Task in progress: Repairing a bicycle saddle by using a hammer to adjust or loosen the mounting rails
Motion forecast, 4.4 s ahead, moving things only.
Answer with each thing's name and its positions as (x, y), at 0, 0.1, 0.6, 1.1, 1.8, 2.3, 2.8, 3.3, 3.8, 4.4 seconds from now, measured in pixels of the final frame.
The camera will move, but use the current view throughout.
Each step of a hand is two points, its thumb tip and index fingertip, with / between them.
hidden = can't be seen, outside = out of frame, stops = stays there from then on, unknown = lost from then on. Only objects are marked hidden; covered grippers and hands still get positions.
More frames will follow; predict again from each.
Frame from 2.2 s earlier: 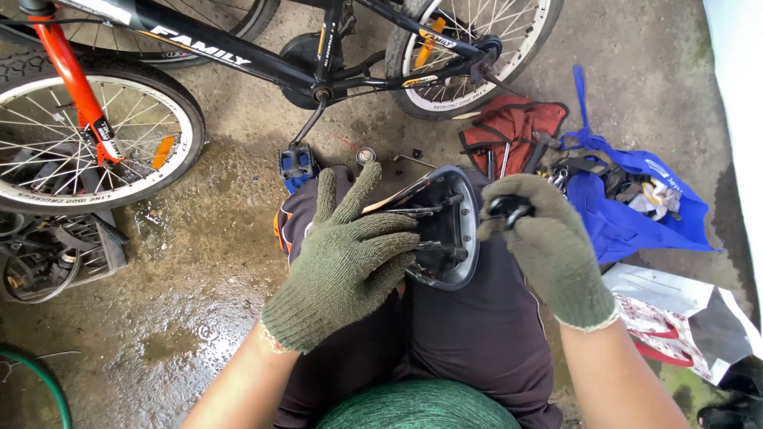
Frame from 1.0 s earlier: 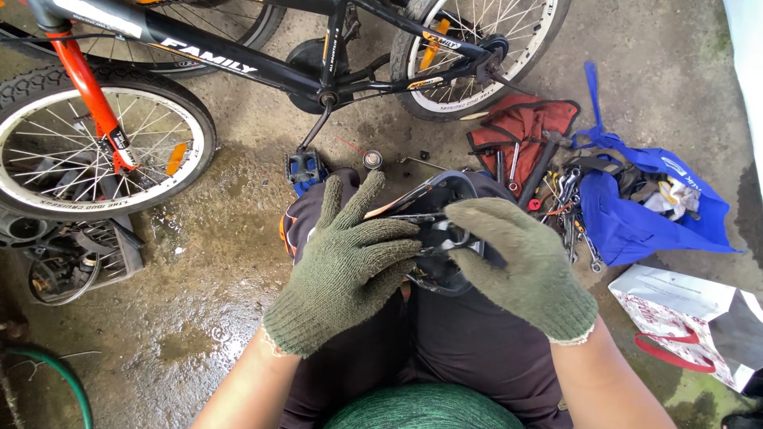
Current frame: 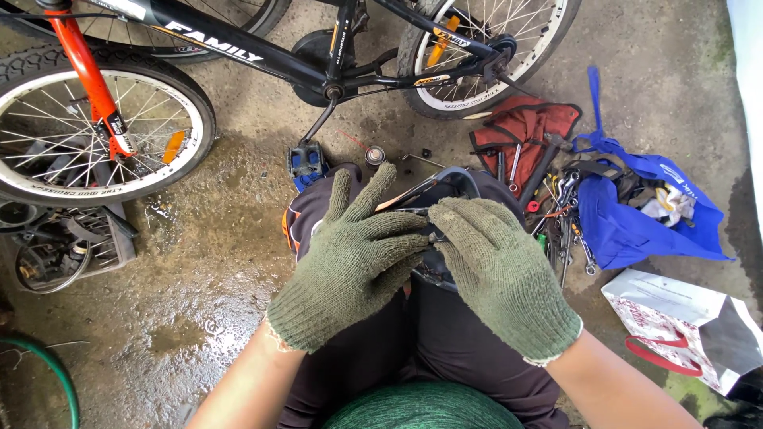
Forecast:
metal saddle clamp: (434, 231) (434, 232) (433, 230) (425, 230) (432, 221) (429, 222) (421, 221) (413, 222) stops
left hand: (412, 271)/(435, 241) (408, 277)/(434, 242) (414, 269)/(423, 247) (415, 264)/(425, 246) (418, 259)/(423, 216) (417, 257)/(425, 232) (418, 254)/(422, 230) (415, 256)/(421, 232) (413, 254)/(422, 229) (431, 254)/(423, 229)
right hand: (440, 246)/(435, 211) (441, 247)/(433, 210) (440, 253)/(433, 207) (436, 254)/(424, 205) (450, 245)/(447, 199) (445, 245)/(435, 199) (438, 245)/(429, 200) (438, 248)/(418, 203) (437, 248)/(417, 206) (436, 250)/(414, 193)

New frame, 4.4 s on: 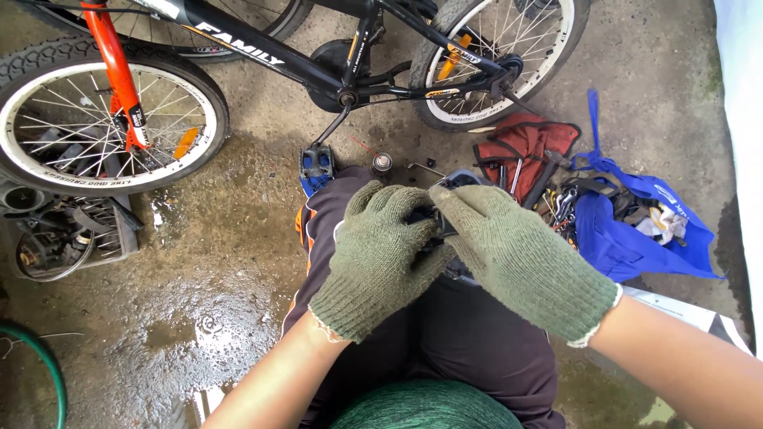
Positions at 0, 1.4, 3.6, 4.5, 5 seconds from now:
black bicycle saddle: (446, 226) (451, 225) (473, 180) (463, 216) (461, 228)
metal saddle clamp: (434, 222) (438, 228) (459, 197) (459, 202) (458, 205)
ball-peen hammer: (541, 181) (541, 181) (552, 170) (603, 236) (541, 258)
left hand: (449, 248)/(442, 224) (447, 248)/(451, 197) (460, 216)/(452, 171) (442, 232)/(449, 190) (446, 231)/(449, 187)
right hand: (453, 245)/(436, 189) (458, 250)/(434, 205) (534, 182)/(538, 195) (600, 337)/(611, 275) (547, 355)/(555, 294)

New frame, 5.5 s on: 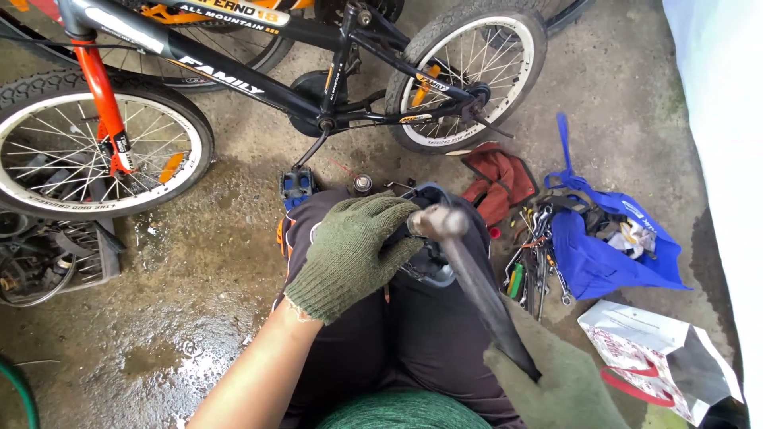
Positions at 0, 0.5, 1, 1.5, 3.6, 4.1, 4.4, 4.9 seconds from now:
black bicycle saddle: (424, 243) (429, 241) (428, 239) (430, 245) hidden hidden hidden (481, 202)
metal saddle clamp: (412, 225) (425, 225) (426, 223) (416, 226) hidden hidden hidden (458, 202)
ball-peen hammer: (473, 284) (501, 271) (521, 273) (481, 283) (524, 179) (508, 174) (507, 198) (507, 198)
right hand: (503, 366)/(515, 303) (513, 361)/(531, 297) (508, 364)/(511, 321) (506, 368)/(522, 305) (499, 219)/(511, 213) (478, 207)/(498, 207) (462, 229)/(476, 228) (512, 218)/(516, 195)

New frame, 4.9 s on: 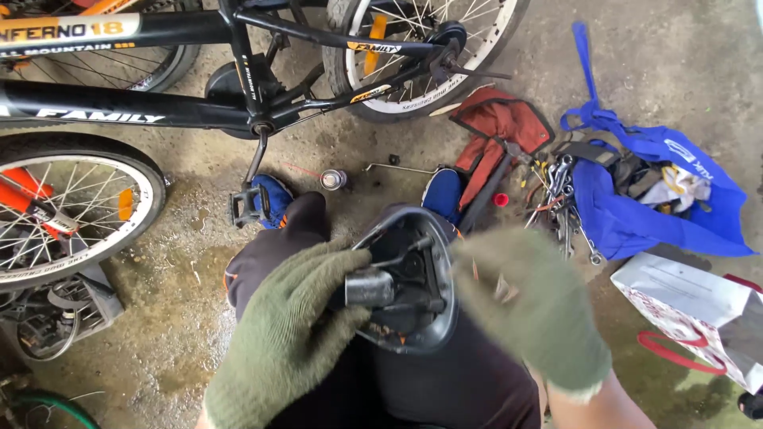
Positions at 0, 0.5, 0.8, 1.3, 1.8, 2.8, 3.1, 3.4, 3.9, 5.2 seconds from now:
black bicycle saddle: (402, 281) (382, 311) (369, 326) (358, 330) (350, 334) (367, 336) (369, 342) (370, 342) (376, 337) (373, 331)
metal saddle clamp: (368, 288) (338, 294) (319, 299) (325, 281) (322, 288) (340, 307) (351, 317) (351, 317) (353, 313) (355, 322)
left hand: (368, 318)/(362, 254) (332, 330)/(325, 270) (313, 334)/(312, 278) (327, 316)/(317, 270) (326, 324)/(322, 263) (338, 349)/(326, 292) (334, 358)/(339, 307) (325, 362)/(346, 314) (337, 360)/(341, 320) (320, 351)/(332, 310)
right hand: (462, 273)/(462, 246) (418, 306)/(405, 279) (410, 307)/(403, 292) (359, 294)/(349, 274) (359, 294)/(352, 274) (371, 287)/(361, 256) (377, 285)/(363, 244) (382, 289)/(367, 253) (386, 294)/(372, 262) (361, 342)/(361, 278)

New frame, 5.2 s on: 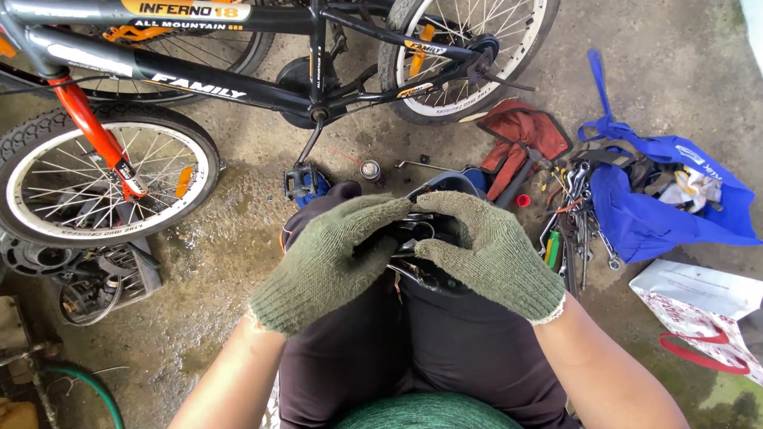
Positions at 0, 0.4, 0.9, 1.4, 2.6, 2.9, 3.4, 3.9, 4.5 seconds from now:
left hand: (390, 248)/(406, 209) (407, 245)/(423, 212) (408, 236)/(418, 209) (403, 238)/(412, 214) (400, 249)/(418, 211) (393, 257)/(414, 213) (395, 255)/(413, 216) (396, 247)/(409, 214) (395, 245)/(404, 217)
right hand: (420, 253)/(419, 202) (424, 257)/(431, 202) (416, 250)/(453, 196) (424, 250)/(437, 195) (473, 258)/(449, 250) (468, 252)/(442, 241) (464, 253)/(449, 218) (458, 247)/(448, 225) (412, 265)/(430, 223)

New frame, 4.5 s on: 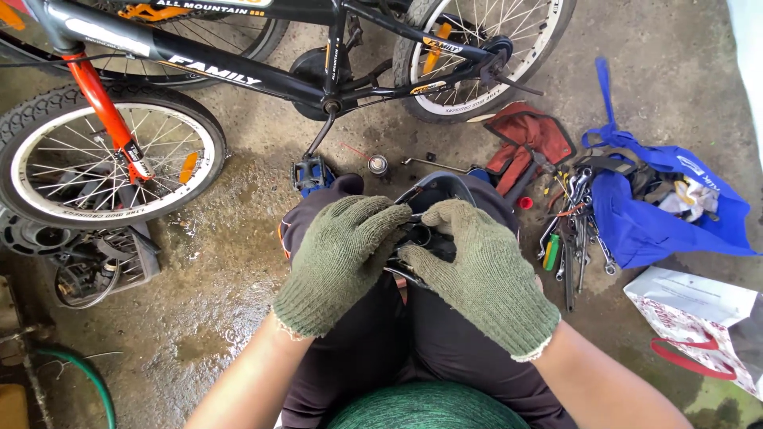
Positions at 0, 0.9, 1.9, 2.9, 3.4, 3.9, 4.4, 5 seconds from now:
right hand: (410, 259)/(430, 218) (421, 260)/(441, 225) (454, 242)/(446, 226) (445, 254)/(434, 232) (434, 261)/(426, 244) (433, 266)/(416, 245) (433, 273)/(410, 249) (443, 277)/(423, 252)

